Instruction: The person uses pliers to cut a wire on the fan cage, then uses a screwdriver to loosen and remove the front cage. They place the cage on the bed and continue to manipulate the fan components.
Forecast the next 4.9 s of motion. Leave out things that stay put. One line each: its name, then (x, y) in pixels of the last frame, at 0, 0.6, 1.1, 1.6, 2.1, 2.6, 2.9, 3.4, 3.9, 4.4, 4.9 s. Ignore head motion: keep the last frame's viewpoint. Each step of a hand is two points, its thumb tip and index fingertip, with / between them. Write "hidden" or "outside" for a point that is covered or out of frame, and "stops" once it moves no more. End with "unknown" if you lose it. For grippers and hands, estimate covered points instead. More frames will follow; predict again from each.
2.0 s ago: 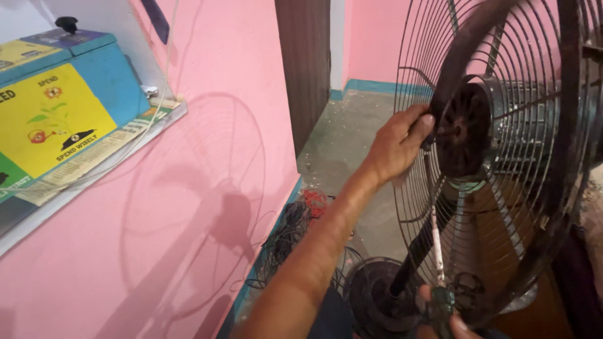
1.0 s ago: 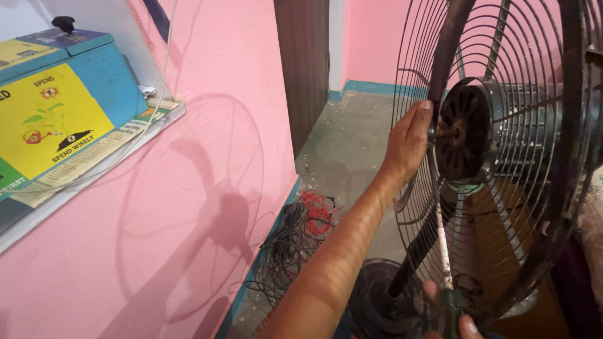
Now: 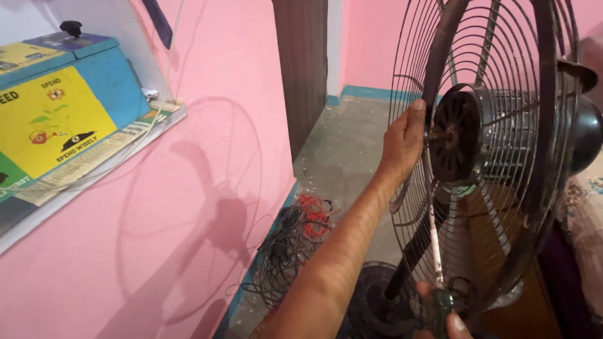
green-handled screwdriver: (436, 256) (436, 259) (437, 252) (433, 247) (428, 245) (430, 245) (418, 223) (410, 239) (418, 244) (435, 245) (429, 251)
left hand: (420, 105)/(427, 110) (420, 105)/(429, 111) (419, 105)/(421, 105) (420, 104)/(425, 105) (419, 102)/(427, 107) (418, 103)/(425, 109) (418, 101)/(431, 124) (418, 103)/(429, 128) (418, 104)/(428, 124) (419, 105)/(430, 117) (420, 103)/(430, 113)
right hand: (447, 294)/(428, 274) (447, 295)/(428, 275) (446, 298)/(427, 276) (447, 303)/(427, 284) (443, 292)/(418, 267) (450, 289)/(420, 260) (417, 255)/(406, 236) (417, 261)/(397, 251) (428, 269)/(399, 250) (458, 271)/(417, 250) (450, 279)/(412, 260)

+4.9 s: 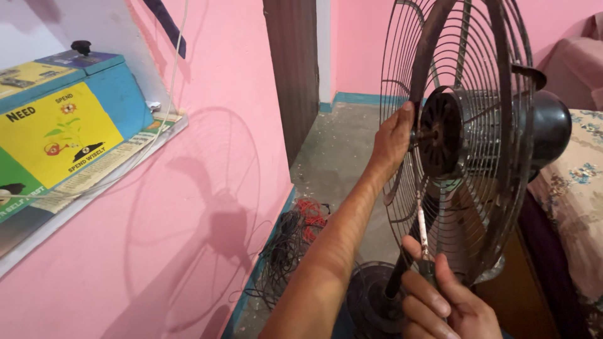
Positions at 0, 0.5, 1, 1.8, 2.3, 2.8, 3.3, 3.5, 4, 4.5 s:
green-handled screwdriver: (423, 237) (419, 240) (413, 242) (416, 240) (418, 238) (409, 244) (391, 253) (389, 265) (407, 271) (393, 240)
left hand: (408, 105)/(418, 114) (408, 107)/(421, 114) (407, 107)/(415, 109) (409, 106)/(418, 111) (408, 106)/(421, 113) (408, 106)/(421, 113) (406, 106)/(421, 122) (410, 110)/(417, 121) (380, 149)/(390, 149) (407, 184)/(422, 190)
right hand: (444, 263)/(408, 246) (438, 263)/(400, 242) (425, 263)/(393, 246) (432, 259)/(394, 241) (436, 258)/(399, 242) (405, 257)/(389, 248) (394, 279)/(376, 269) (395, 303)/(378, 285) (416, 305)/(394, 288) (392, 306)/(403, 275)

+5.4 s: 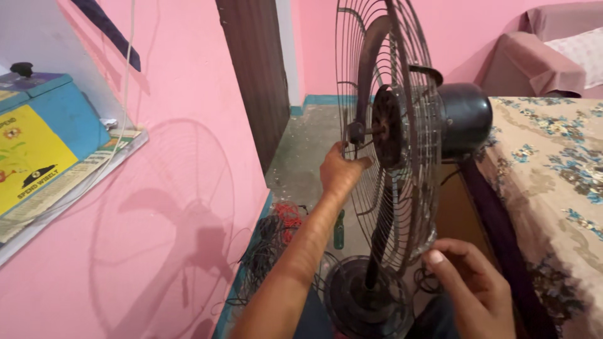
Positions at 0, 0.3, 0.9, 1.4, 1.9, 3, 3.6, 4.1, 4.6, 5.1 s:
black pedestal fan: (400, 141) (397, 145) (396, 141) (390, 147) (395, 139) (399, 59) (417, 6) outside (441, 9) (465, 32)
green-handled screwdriver: (341, 198) (340, 194) (340, 190) (343, 187) (342, 161) (357, 83) (376, 26) (381, 15) (404, 22) (431, 36)
left hand: (370, 161)/(348, 144) (372, 152)/(353, 146) (367, 153)/(352, 144) (359, 152)/(350, 149) (357, 140)/(351, 136) (374, 66)/(370, 64) (392, 5)/(388, 3) (397, 7)/(393, 8) (420, 9)/(418, 9) (447, 26)/(444, 29)
right hand: (437, 257)/(432, 248) (443, 251)/(434, 237) (429, 212)/(424, 200) (390, 172)/(396, 157) (381, 153)/(386, 142) (396, 89)/(394, 88) (419, 37)/(414, 39) (421, 34)/(415, 37) (444, 35)/(438, 39) (473, 67)/(465, 79)

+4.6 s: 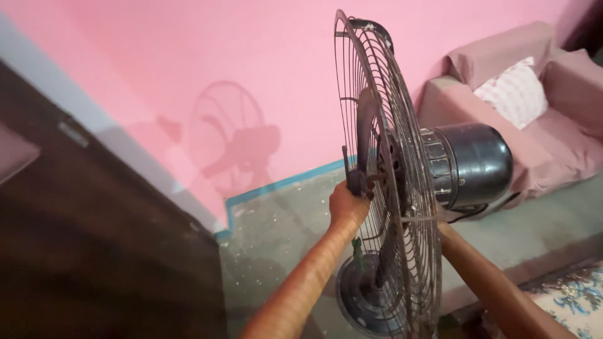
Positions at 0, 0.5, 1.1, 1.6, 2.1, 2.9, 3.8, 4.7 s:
black pedestal fan: (400, 184) (424, 173) (464, 182) (466, 189) (464, 188) (430, 185) (322, 183) (290, 152)
green-handled screwdriver: (352, 212) (379, 179) (407, 166) (410, 169) (412, 171) (380, 174) (289, 192) (267, 164)
left hand: (371, 191)/(365, 184) (397, 166)/(393, 165) (424, 164)/(425, 162) (431, 166)/(430, 163) (432, 169)/(430, 166) (398, 168)/(395, 165) (299, 183)/(296, 183) (273, 159)/(268, 156)
right hand: (405, 196)/(396, 195) (436, 194)/(428, 203) (467, 222)/(467, 227) (473, 228)/(464, 236) (465, 233)/(449, 243) (443, 224)/(438, 235) (332, 201)/(333, 206) (297, 167)/(298, 172)

